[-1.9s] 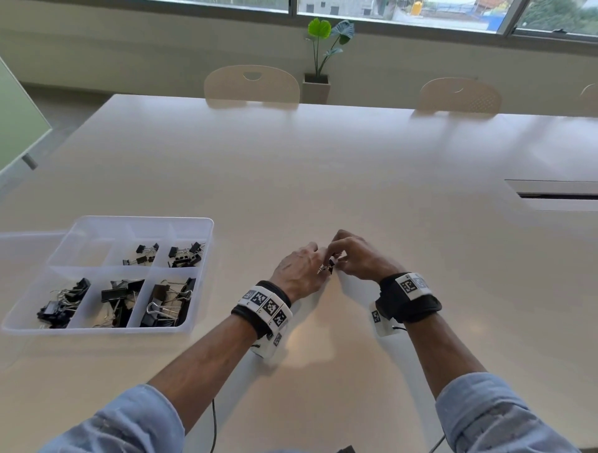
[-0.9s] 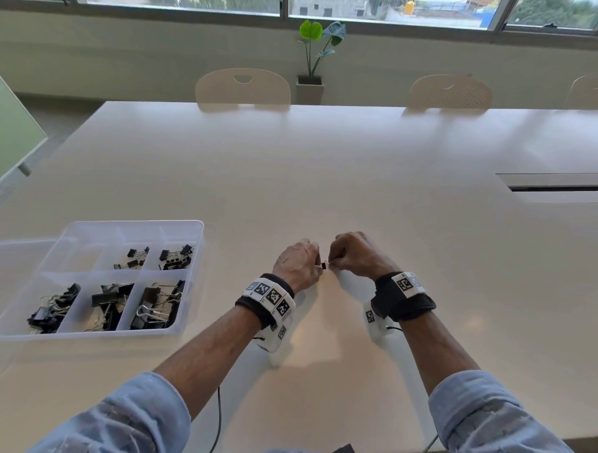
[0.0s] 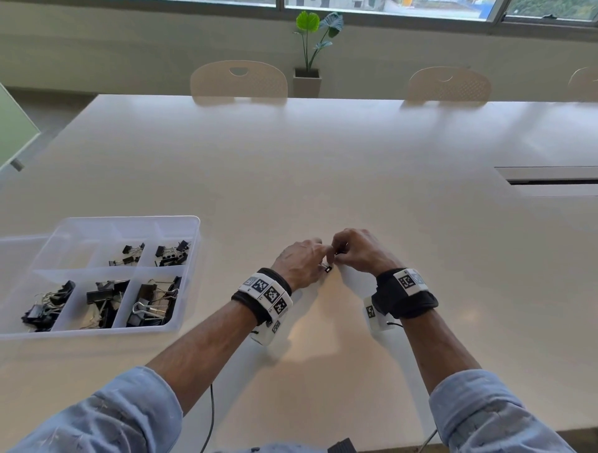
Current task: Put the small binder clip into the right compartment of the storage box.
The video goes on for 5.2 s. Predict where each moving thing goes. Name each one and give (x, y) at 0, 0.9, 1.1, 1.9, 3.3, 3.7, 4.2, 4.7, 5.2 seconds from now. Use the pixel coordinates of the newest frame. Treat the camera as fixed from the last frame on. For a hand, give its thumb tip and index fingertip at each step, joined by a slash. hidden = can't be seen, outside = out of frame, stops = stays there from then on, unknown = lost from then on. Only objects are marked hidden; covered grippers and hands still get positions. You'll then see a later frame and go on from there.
small black binder clip: (327, 268) (308, 265) (288, 268) (123, 230) hidden hidden hidden hidden hidden
small black binder clip: (335, 252) (324, 249) (302, 251) (154, 242) hidden hidden hidden hidden hidden
left hand: (321, 267)/(329, 263) (301, 270)/(309, 266) (279, 274)/(290, 268) (100, 233)/(114, 229) outside/(6, 265) (6, 260)/(15, 262) (64, 247)/(69, 248) (74, 252)/(98, 251) (86, 250)/(106, 248)
right hand: (336, 261)/(335, 260) (328, 252)/(323, 252) (303, 257)/(297, 257) (154, 250)/(149, 245) (73, 244)/(62, 242) (96, 238)/(84, 239) (131, 247)/(119, 248) (136, 257)/(129, 250) (129, 242)/(124, 247)

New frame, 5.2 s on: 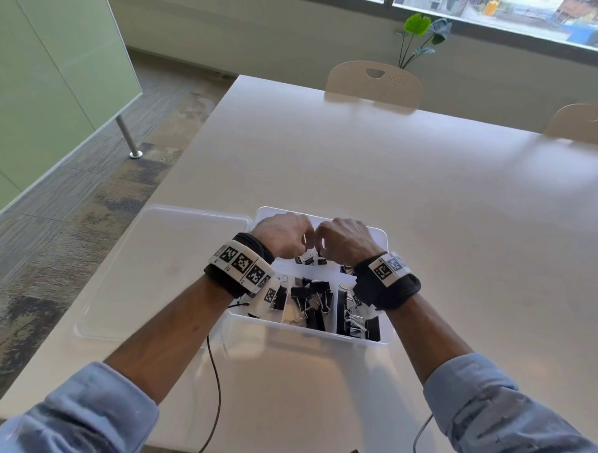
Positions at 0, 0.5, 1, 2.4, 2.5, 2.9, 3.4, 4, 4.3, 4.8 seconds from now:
small black binder clip: hidden hidden (309, 260) (308, 261) (308, 261) (310, 260) (308, 259) (271, 248) stops
left hand: (299, 246)/(312, 247) (273, 206)/(276, 208) (256, 219)/(256, 221) (255, 219)/(254, 223) (254, 220)/(254, 223) (257, 225)/(255, 224) (255, 226)/(253, 225) (216, 242)/(217, 237) (183, 285)/(186, 276) (166, 353)/(167, 337)
right hand: (325, 244)/(317, 247) (301, 224)/(293, 226) (316, 238)/(312, 237) (310, 260)/(310, 259) (312, 258)/(312, 257) (316, 253)/(313, 256) (317, 262)/(317, 260) (283, 238)/(280, 231) (248, 239)/(243, 234) (184, 346)/(173, 341)

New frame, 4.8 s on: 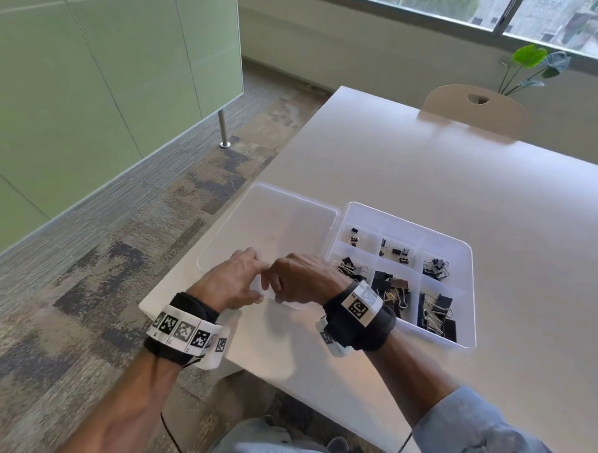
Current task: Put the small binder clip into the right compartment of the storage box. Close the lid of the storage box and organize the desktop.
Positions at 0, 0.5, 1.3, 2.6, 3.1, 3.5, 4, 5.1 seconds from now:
clear plastic lid: (269, 238) (266, 238) (243, 151) (407, 260) (402, 264) stops
left hand: (261, 300)/(266, 287) (259, 284)/(262, 280) (195, 118)/(195, 117) (329, 240)/(343, 213) (331, 242)/(345, 218) (341, 245)/(350, 219) (365, 294)/(355, 234) (368, 296)/(355, 234)
right hand: (279, 297)/(271, 291) (293, 269)/(280, 277) (326, 217)/(326, 192) (493, 301)/(490, 303) (483, 301)/(481, 305) (486, 311)/(475, 308) (443, 327)/(470, 275) (450, 327)/(475, 270)

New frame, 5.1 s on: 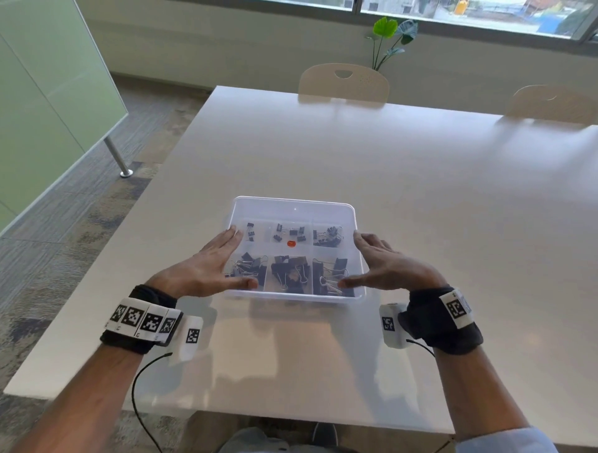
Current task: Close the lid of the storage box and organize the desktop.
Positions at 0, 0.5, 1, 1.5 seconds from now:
left hand: (257, 286)/(240, 230) (257, 242)/(241, 198) (257, 240)/(242, 198) (221, 246)/(229, 218)
right hand: (340, 286)/(353, 228) (332, 249)/(343, 206) (334, 253)/(343, 206) (363, 283)/(349, 230)

